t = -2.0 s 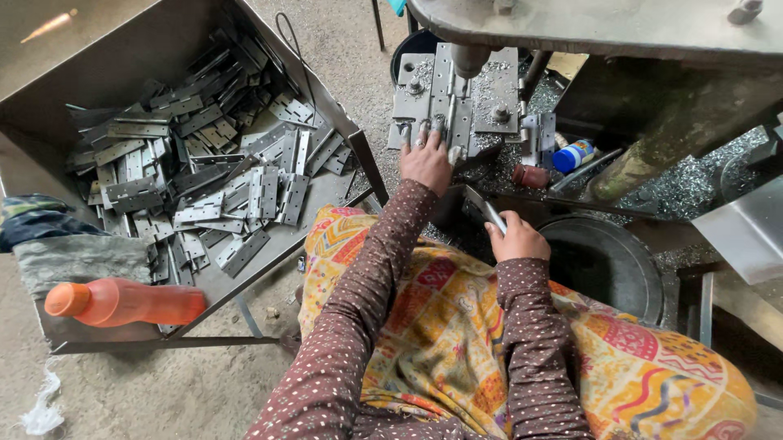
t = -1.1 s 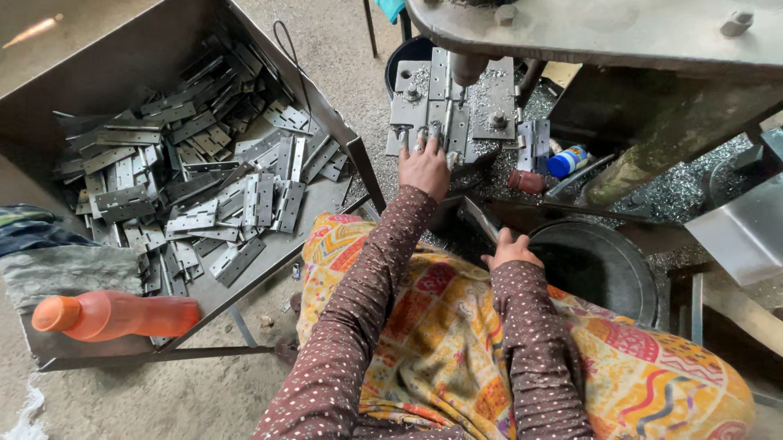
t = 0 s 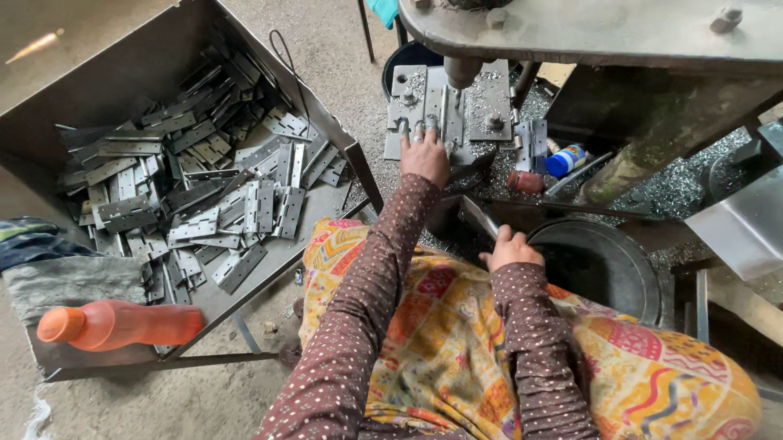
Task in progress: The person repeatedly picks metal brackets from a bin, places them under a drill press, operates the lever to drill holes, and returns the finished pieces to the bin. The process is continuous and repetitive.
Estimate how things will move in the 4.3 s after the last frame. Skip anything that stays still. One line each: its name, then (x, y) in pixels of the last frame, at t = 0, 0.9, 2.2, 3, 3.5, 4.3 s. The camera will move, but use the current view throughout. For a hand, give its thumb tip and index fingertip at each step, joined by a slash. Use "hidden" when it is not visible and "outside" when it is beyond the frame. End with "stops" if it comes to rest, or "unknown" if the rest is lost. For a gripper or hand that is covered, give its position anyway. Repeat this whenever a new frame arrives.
steel hinge: (445, 112) (444, 86) (424, 124) (448, 127) stops
left hand: (439, 151)/(435, 145) (443, 125)/(438, 126) (436, 145)/(424, 128) (442, 162)/(435, 148) (432, 158)/(432, 146) (430, 144)/(435, 139)
right hand: (482, 259)/(508, 238) (482, 275)/(502, 237) (487, 223)/(498, 221) (486, 243)/(505, 233) (482, 264)/(506, 243) (484, 250)/(508, 234)

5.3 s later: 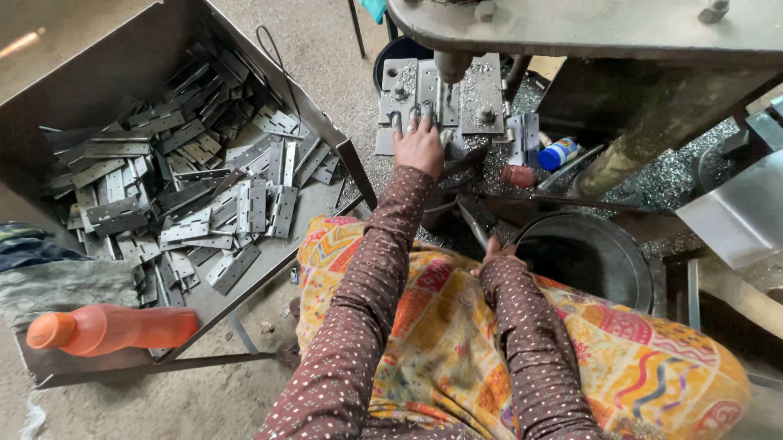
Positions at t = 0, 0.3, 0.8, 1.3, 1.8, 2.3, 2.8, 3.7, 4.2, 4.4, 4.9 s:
drill press lever handle: (476, 226) (478, 215) (483, 223) (499, 211) (509, 216) (490, 216) (480, 214) (479, 214) (480, 221) (479, 212) (479, 218)
steel hinge: (251, 207) (251, 207) (251, 207) (250, 199) (245, 202) (260, 198) (397, 118) (438, 123) (438, 125) (436, 119) (437, 110)
left hand: (435, 138)/(431, 134) (432, 135)/(428, 135) (423, 151)/(429, 132) (267, 214)/(244, 193) (258, 196)/(251, 192) (259, 210)/(243, 191) (400, 135)/(386, 105) (447, 150)/(430, 139) (442, 156)/(431, 155) (433, 154)/(430, 147) (434, 145)/(431, 142)
right hand: (471, 270)/(496, 237) (477, 254)/(502, 232) (482, 269)/(506, 245) (501, 225)/(518, 221) (512, 231)/(529, 228) (491, 229)/(508, 224) (480, 226)/(496, 221) (482, 231)/(501, 231) (479, 257)/(503, 238) (481, 248)/(503, 227) (476, 259)/(505, 234)

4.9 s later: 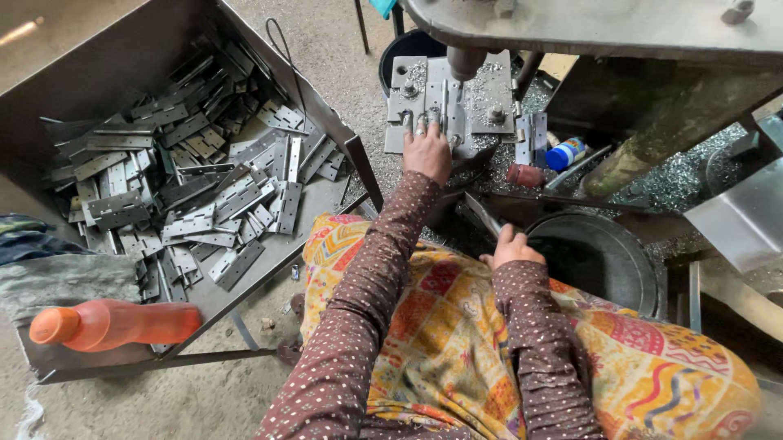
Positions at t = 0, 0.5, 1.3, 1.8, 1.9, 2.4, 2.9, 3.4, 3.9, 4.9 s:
steel hinge: (445, 108) (448, 93) (446, 102) (461, 136) (450, 109) (427, 123) (446, 122) (447, 120) (445, 119) (448, 95)
left hand: (441, 142)/(437, 140) (441, 138)/(439, 134) (439, 145)/(442, 144) (439, 138)/(434, 134) (440, 122)/(434, 122) (442, 149)/(413, 128) (441, 157)/(435, 143) (440, 157)/(437, 140) (439, 155)/(435, 148) (444, 134)/(441, 135)
right hand: (481, 259)/(510, 234) (479, 263)/(507, 237) (488, 229)/(506, 217) (485, 225)/(501, 214) (485, 226)/(500, 217) (484, 226)/(500, 218) (489, 234)/(507, 223) (481, 267)/(510, 244) (477, 276)/(503, 243) (481, 265)/(507, 242)

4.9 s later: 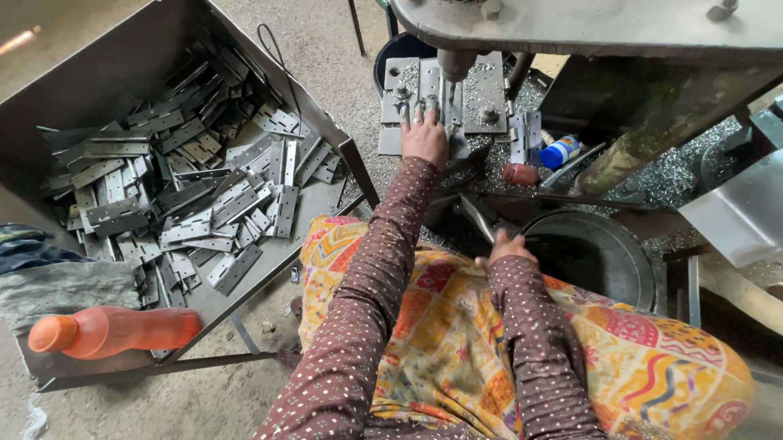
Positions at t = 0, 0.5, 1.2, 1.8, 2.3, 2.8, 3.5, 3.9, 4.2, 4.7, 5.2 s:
drill press lever handle: (478, 220) (480, 212) (497, 209) (502, 210) (488, 212) (481, 212) (480, 211) (478, 225) (478, 214) (479, 210) (480, 217)
steel hinge: (442, 95) (439, 85) (437, 78) (437, 78) (437, 78) (437, 78) (437, 78) (437, 78) (437, 78) hidden hidden
steel hinge: (283, 211) (283, 211) (278, 209) (275, 207) (286, 183) (418, 131) (438, 121) (439, 122) (437, 107) (439, 94) (440, 93)
left hand: (439, 134)/(436, 135) (434, 126)/(433, 128) (313, 184)/(295, 176) (282, 204)/(269, 189) (273, 188)/(251, 172) (429, 152)/(406, 132) (447, 154)/(430, 136) (439, 154)/(430, 144) (434, 140)/(429, 134) (433, 140)/(432, 137) (433, 133)/(432, 131)
right hand: (479, 264)/(504, 240) (481, 252)/(506, 228) (498, 222)/(515, 217) (503, 224)/(521, 220) (490, 227)/(506, 222) (481, 224)/(497, 218) (484, 235)/(501, 228) (484, 266)/(500, 241) (484, 251)/(504, 229) (481, 245)/(504, 229) (479, 260)/(507, 232)

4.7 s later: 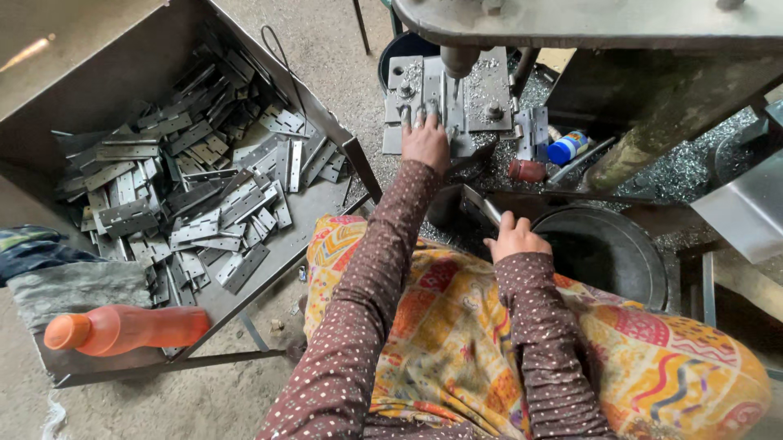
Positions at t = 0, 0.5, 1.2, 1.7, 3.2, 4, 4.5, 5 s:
steel hinge: (443, 92) (445, 90) (444, 85) (467, 148) (446, 119) (442, 103) (444, 104) (445, 89)
left hand: (438, 137)/(437, 134) (437, 130)/(437, 128) (438, 125)/(435, 126) (452, 163)/(446, 153) (449, 150)/(437, 134) (443, 136)/(438, 124) (437, 140)/(436, 139) (438, 133)/(438, 131)
right hand: (488, 243)/(511, 226) (486, 258)/(514, 230) (488, 231)/(508, 220) (487, 221)/(503, 214) (491, 232)/(508, 222) (491, 251)/(513, 229) (488, 249)/(511, 228) (484, 267)/(507, 239)

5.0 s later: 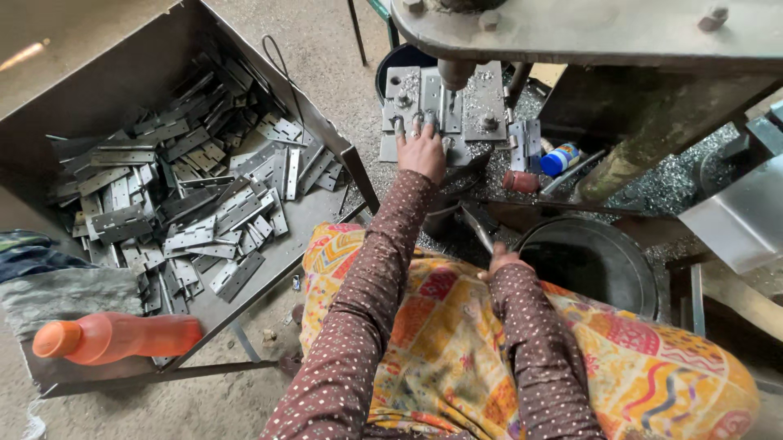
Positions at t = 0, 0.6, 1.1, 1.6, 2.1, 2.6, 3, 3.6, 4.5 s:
drill press lever handle: (478, 229) (481, 230) (499, 212) (502, 214) (491, 215) (483, 216) (481, 218) (481, 215) (477, 233)
steel hinge: (275, 215) (275, 215) (272, 219) (269, 222) (284, 198) (437, 149) (440, 137) (442, 128) (439, 109)
left hand: (433, 144)/(434, 141) (446, 138)/(440, 139) (290, 214)/(279, 203) (287, 214)/(273, 211) (280, 209)/(285, 207) (411, 179)/(412, 165) (436, 171)/(429, 153) (445, 163)/(437, 161) (437, 148)/(434, 143)
right hand: (479, 276)/(501, 249) (478, 275)/(505, 238) (506, 232)/(525, 230) (510, 235)/(526, 231) (498, 237)/(515, 232) (487, 233)/(503, 228) (485, 235)/(501, 233) (487, 248)/(505, 236) (478, 283)/(503, 245)

